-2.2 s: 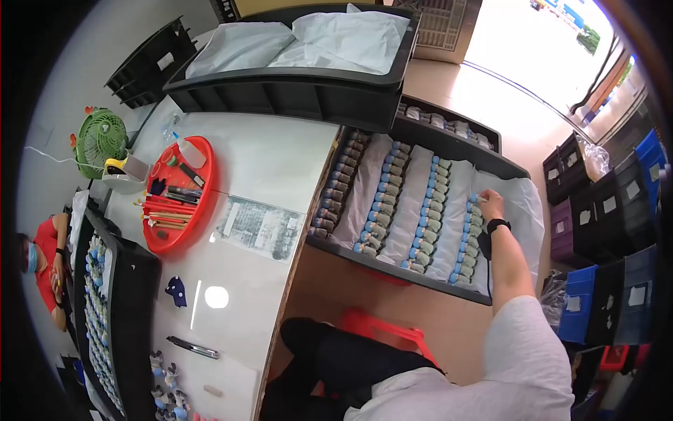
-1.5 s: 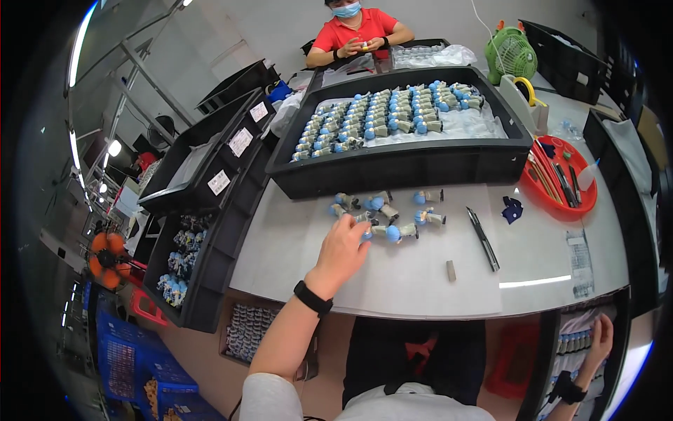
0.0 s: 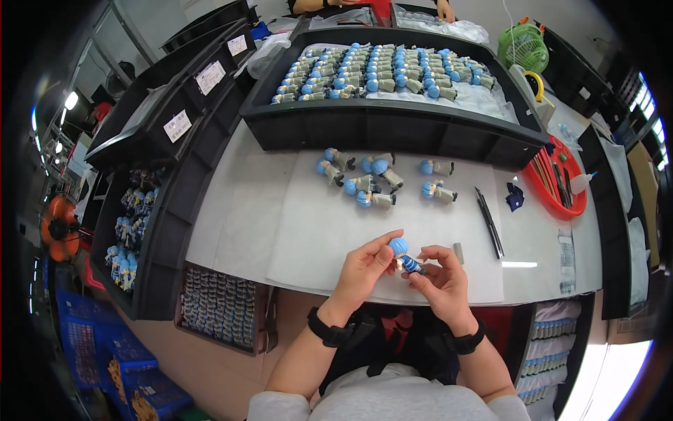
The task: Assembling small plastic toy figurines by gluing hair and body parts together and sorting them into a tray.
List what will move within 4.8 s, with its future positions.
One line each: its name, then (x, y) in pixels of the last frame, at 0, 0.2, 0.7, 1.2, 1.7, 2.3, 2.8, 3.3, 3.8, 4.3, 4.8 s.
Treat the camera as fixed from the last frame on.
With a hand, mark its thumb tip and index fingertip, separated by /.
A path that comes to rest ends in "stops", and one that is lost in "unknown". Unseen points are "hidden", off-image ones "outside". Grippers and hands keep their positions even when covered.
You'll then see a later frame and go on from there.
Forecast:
blue-haired toy figurine: (406, 257) (407, 259) (413, 264) (409, 258) (405, 264) (554, 390) (541, 392) hidden hidden hidden hidden
blue-haired toy figurine: (361, 185) (361, 185) (361, 185) (361, 185) (361, 185) (361, 185) (361, 185) (361, 185) (391, 198) (404, 257) (405, 258)
blue-haired toy figurine: (375, 199) (375, 199) (375, 199) (375, 199) (375, 199) (375, 199) (375, 199) (375, 199) (399, 220) (413, 208) (413, 208)
left hand: (390, 247)/(401, 234) (393, 253)/(397, 233) (404, 261)/(410, 247) (410, 274)/(406, 240) (403, 282)/(404, 246) (386, 261)/(385, 236) (386, 260)/(387, 240) (380, 237)/(382, 223) (387, 228)/(398, 215) (386, 248)/(392, 230) (390, 252)/(395, 236)
right hand: (414, 277)/(420, 254) (411, 282)/(424, 250) (418, 282)/(439, 240) (417, 282)/(433, 245) (416, 275)/(420, 254) (550, 390)/(555, 389) (539, 393)/(542, 391) (571, 370)/(575, 367) (475, 287)/(474, 269) (425, 264)/(417, 250) (415, 276)/(419, 251)

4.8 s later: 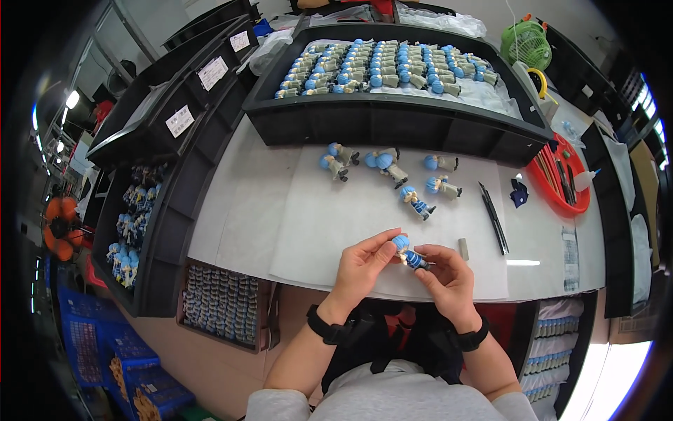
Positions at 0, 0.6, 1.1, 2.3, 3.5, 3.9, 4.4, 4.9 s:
left hand: (394, 248)/(399, 231) (394, 251)/(396, 231) (398, 246)/(399, 233) (395, 250)/(397, 236) (401, 256)/(401, 232) (407, 261)/(404, 234) stops
right hand: (420, 272)/(423, 246) (422, 267)/(428, 240) (431, 260)/(428, 240) (436, 256)/(428, 239) (425, 270)/(445, 234) (419, 281)/(439, 237) (418, 281)/(435, 237) (417, 278)/(432, 241)

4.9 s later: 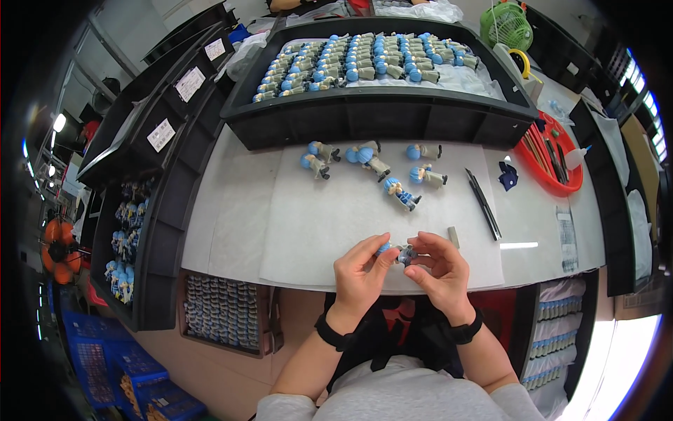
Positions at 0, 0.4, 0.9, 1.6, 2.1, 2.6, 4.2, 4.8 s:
white glue bottle with blue nozzle: (574, 158) (574, 158) (574, 158) (570, 163) (582, 164) (492, 252) (455, 253) (455, 249)
left hand: (396, 252)/(387, 236) (390, 249)/(385, 239) (395, 247)/(386, 244) (389, 262)/(374, 249) (403, 256)/(391, 227) (393, 251)/(381, 229) (387, 247)/(380, 239) (386, 248)/(379, 240)
right hand: (408, 271)/(420, 232) (415, 262)/(420, 230) (426, 254)/(433, 226) (571, 164)/(584, 161) (587, 159)/(585, 148) (501, 249)/(486, 229) (458, 248)/(456, 237) (451, 248)/(457, 233)

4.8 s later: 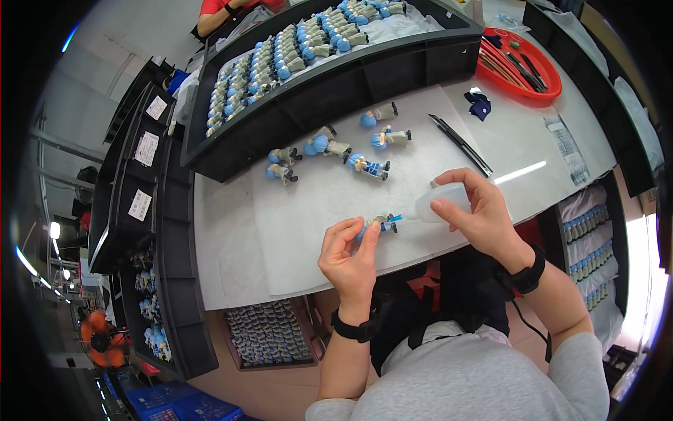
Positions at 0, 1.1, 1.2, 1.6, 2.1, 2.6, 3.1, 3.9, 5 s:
white glue bottle with blue nozzle: (440, 204) (445, 196) (456, 194) (529, 168) (558, 167) (563, 162) (572, 129) (547, 56) (543, 54)
left hand: (374, 227)/(364, 221) (372, 225)/(360, 220) (372, 224)/(361, 218) (376, 228)/(365, 211) (388, 226)/(373, 215) (380, 230)/(375, 220) (373, 231)/(367, 222) (372, 242)/(373, 228) (376, 239)/(376, 223)
right hand: (437, 204)/(440, 186) (440, 198)/(442, 183) (461, 180)/(452, 176) (539, 162)/(510, 152) (566, 168)/(545, 153) (573, 171)/(552, 153) (581, 137)/(563, 122) (541, 57)/(549, 57) (386, 249)/(385, 198)

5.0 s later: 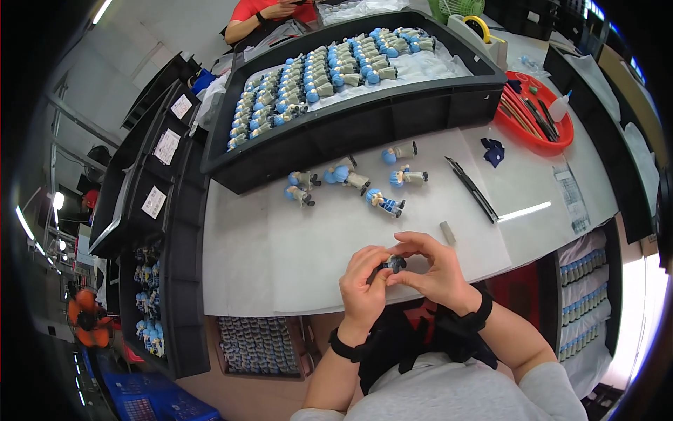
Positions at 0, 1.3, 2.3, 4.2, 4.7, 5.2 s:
right hand: (392, 281)/(398, 233) (400, 278)/(394, 250) stops

